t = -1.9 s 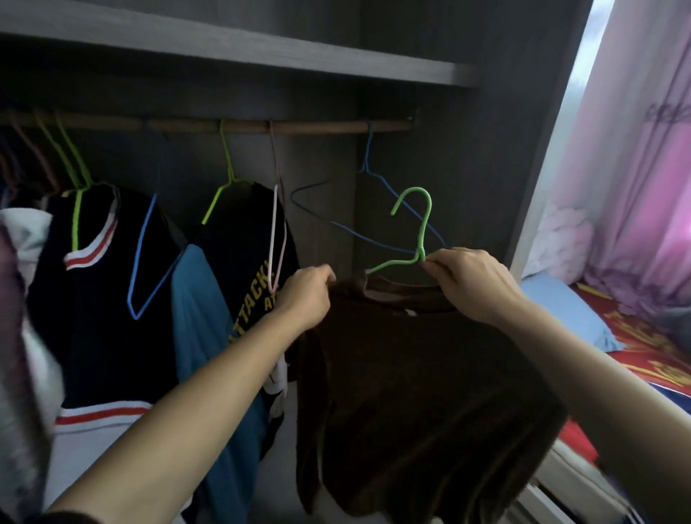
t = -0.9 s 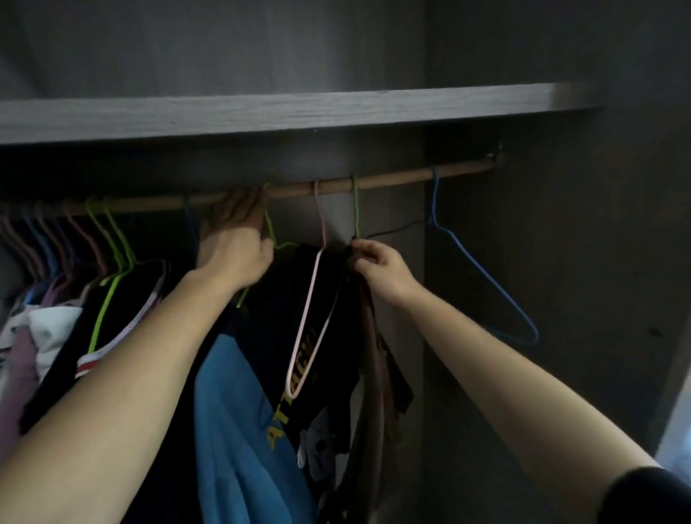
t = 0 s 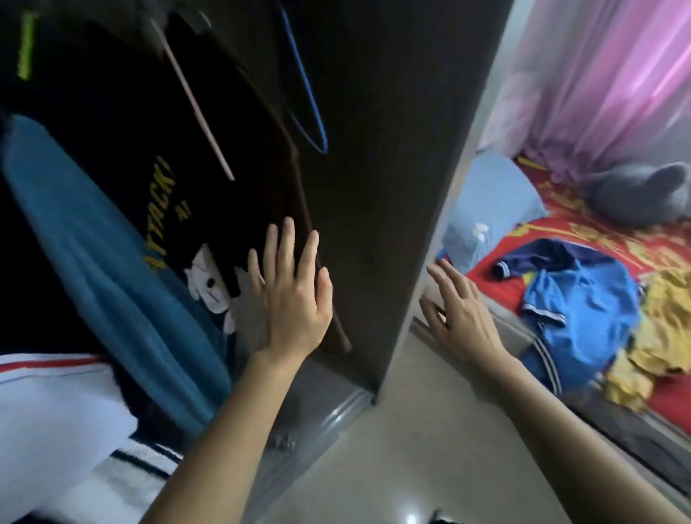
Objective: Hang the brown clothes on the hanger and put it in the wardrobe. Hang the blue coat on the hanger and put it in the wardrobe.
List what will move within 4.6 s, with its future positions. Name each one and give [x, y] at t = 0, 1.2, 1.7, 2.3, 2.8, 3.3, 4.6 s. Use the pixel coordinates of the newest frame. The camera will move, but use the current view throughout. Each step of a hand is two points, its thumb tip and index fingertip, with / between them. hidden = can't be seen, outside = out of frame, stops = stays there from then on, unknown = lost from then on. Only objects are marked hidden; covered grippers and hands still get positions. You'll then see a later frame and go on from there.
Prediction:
blue jacket with navy striped sleeves: [578, 303] [578, 303] [578, 303] [578, 303] [557, 297] [554, 303] [662, 225]
left hand: [323, 270]/[313, 234] [628, 261]/[623, 239] [658, 224]/[653, 212] [606, 240]/[600, 229] [546, 276]/[545, 273] [537, 285]/[537, 282] [624, 215]/[609, 211]
right hand: [424, 299]/[430, 268] outside outside [640, 269]/[654, 263] [576, 295]/[570, 289] [578, 286]/[587, 294] outside

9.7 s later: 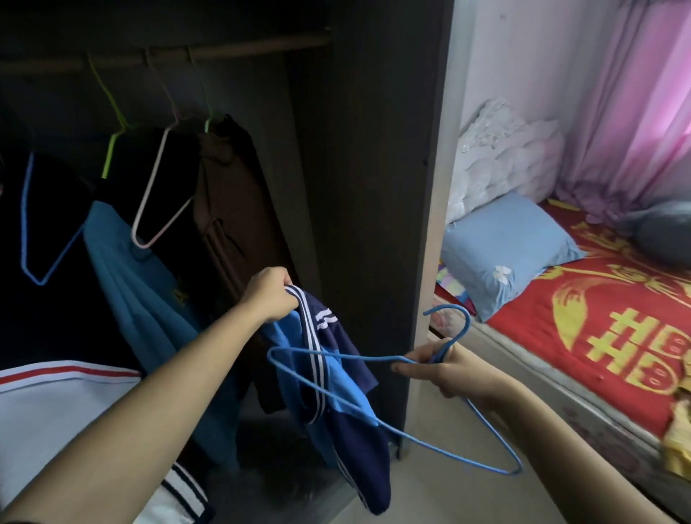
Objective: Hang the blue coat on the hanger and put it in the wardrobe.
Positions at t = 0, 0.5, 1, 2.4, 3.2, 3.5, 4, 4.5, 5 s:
blue jacket with navy striped sleeves: [329, 389] [303, 421] [323, 400] [334, 368] [380, 361] [356, 370] [348, 360] [355, 372] [350, 335]
blue wire hanger: [416, 394] [420, 381] [366, 335] [372, 259] [330, 294] [298, 280] [311, 292] [283, 268] [307, 204]
left hand: [290, 297]/[290, 296] [286, 298]/[281, 291] [314, 285]/[304, 286] [368, 210]/[339, 220] [328, 264]/[306, 272] [289, 253]/[274, 268] [318, 269]/[297, 281] [281, 242]/[271, 254] [251, 203]/[263, 211]
right hand: [396, 365]/[398, 375] [393, 345]/[383, 353] [355, 279]/[338, 300] [368, 360]/[378, 350] [397, 223]/[406, 239] [401, 247]/[394, 221] [386, 215]/[380, 222] [353, 271]/[353, 266] [394, 203]/[409, 209]

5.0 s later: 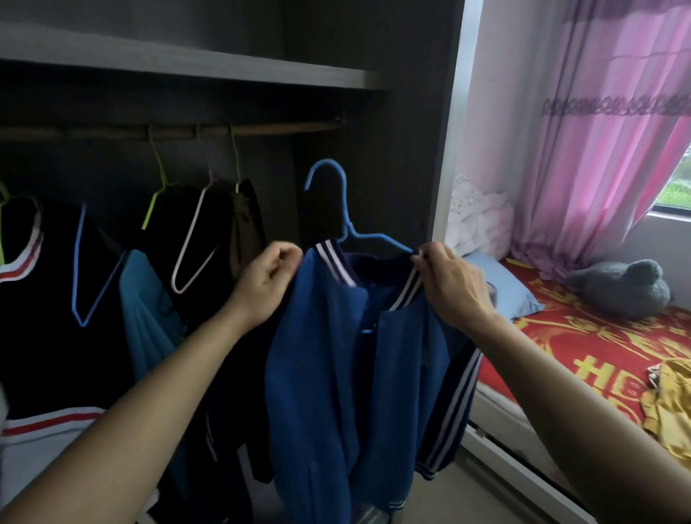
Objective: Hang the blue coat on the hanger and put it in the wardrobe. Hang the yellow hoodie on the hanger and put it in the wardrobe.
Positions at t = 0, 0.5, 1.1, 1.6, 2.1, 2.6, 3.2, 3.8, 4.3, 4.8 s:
blue jacket with navy striped sleeves: [362, 378] [408, 369] [408, 323] [366, 280] [340, 286] [335, 294] [350, 302] [350, 302] hidden hidden
blue wire hanger: [354, 254] [381, 206] [369, 187] [336, 155] [319, 169] [315, 169] [311, 181] hidden hidden hidden
left hand: [297, 252]/[304, 260] [301, 232]/[307, 222] [328, 222]/[332, 220] [280, 188]/[275, 155] [258, 187]/[259, 134] [274, 194]/[265, 168] [288, 312]/[272, 278] [581, 334]/[575, 294] [662, 349]/[654, 320] outside/[688, 310]
right hand: [416, 255]/[425, 260] [464, 203]/[479, 208] [424, 189]/[428, 187] [375, 169]/[378, 169] [343, 189]/[347, 189] [343, 199]/[354, 195] [381, 308]/[402, 270] [672, 368]/outside outside outside

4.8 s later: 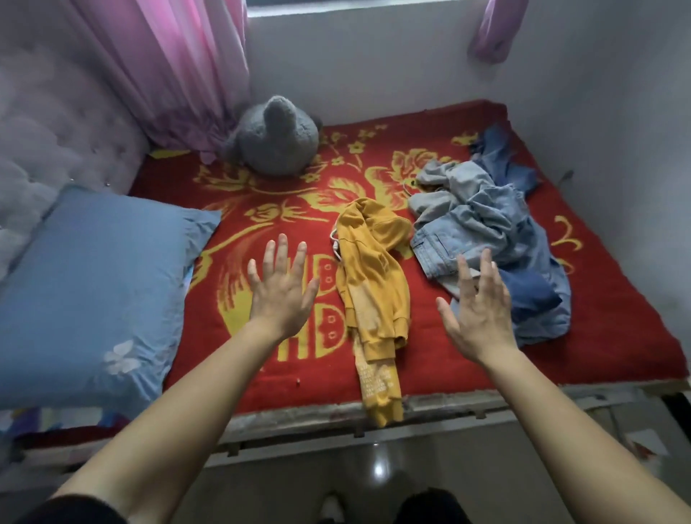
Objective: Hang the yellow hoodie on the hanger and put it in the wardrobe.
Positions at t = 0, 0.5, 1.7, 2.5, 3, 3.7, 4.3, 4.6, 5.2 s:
yellow hoodie: [373, 281] [373, 281] [360, 314] [368, 325] [370, 310] [357, 218] [299, 253] [275, 325] outside
left hand: [315, 277]/[299, 244] [361, 294]/[344, 284] [330, 332]/[335, 333] [350, 324]/[351, 325] [338, 315]/[344, 305] [307, 149]/[317, 153] [222, 124]/[225, 103] [89, 298]/[77, 286] unknown
right hand: [440, 302]/[465, 258] [431, 295]/[445, 270] [378, 298]/[380, 295] [367, 284]/[379, 290] [379, 268]/[381, 263] [372, 167]/[358, 172] [330, 208]/[325, 179] [276, 235]/[281, 253] unknown

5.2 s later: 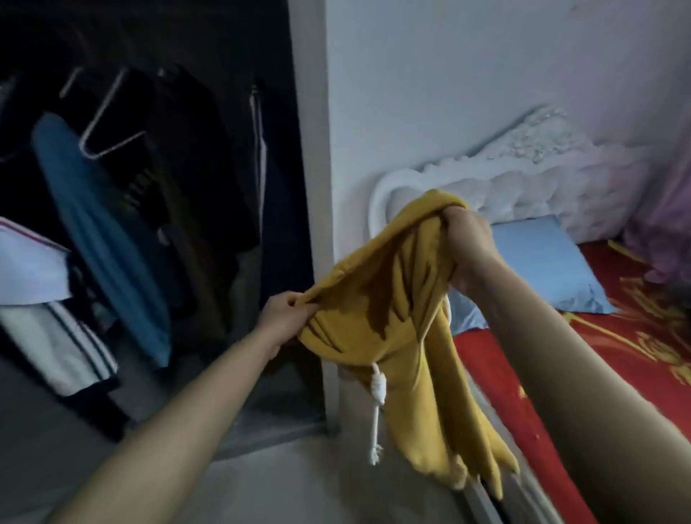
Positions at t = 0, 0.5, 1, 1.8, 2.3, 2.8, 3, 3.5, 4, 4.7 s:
yellow hoodie: [405, 330] [153, 310] [102, 279] outside [14, 269] [72, 305] [99, 322] [119, 328] [110, 339] [71, 309]
pale pink hanger: [110, 119] [110, 119] [110, 119] [92, 68] [121, 138] [151, 262] [177, 301] [199, 304] [154, 309] [132, 323]
left hand: [319, 303]/[318, 304] [146, 318]/[151, 312] [29, 183]/[25, 184] outside [17, 174]/[31, 180] [82, 219]/[84, 237] [104, 239]/[111, 230] [122, 265]/[128, 263] [112, 260]/[117, 256] [91, 236]/[92, 241]
right hand: [437, 213]/[420, 222] [211, 174]/[195, 182] [110, 192]/[131, 188] [86, 86]/[102, 93] [123, 206]/[115, 209] [153, 244]/[151, 246] [177, 280]/[167, 296] [200, 295]/[201, 310] [145, 274]/[140, 292] [104, 295]/[110, 305]

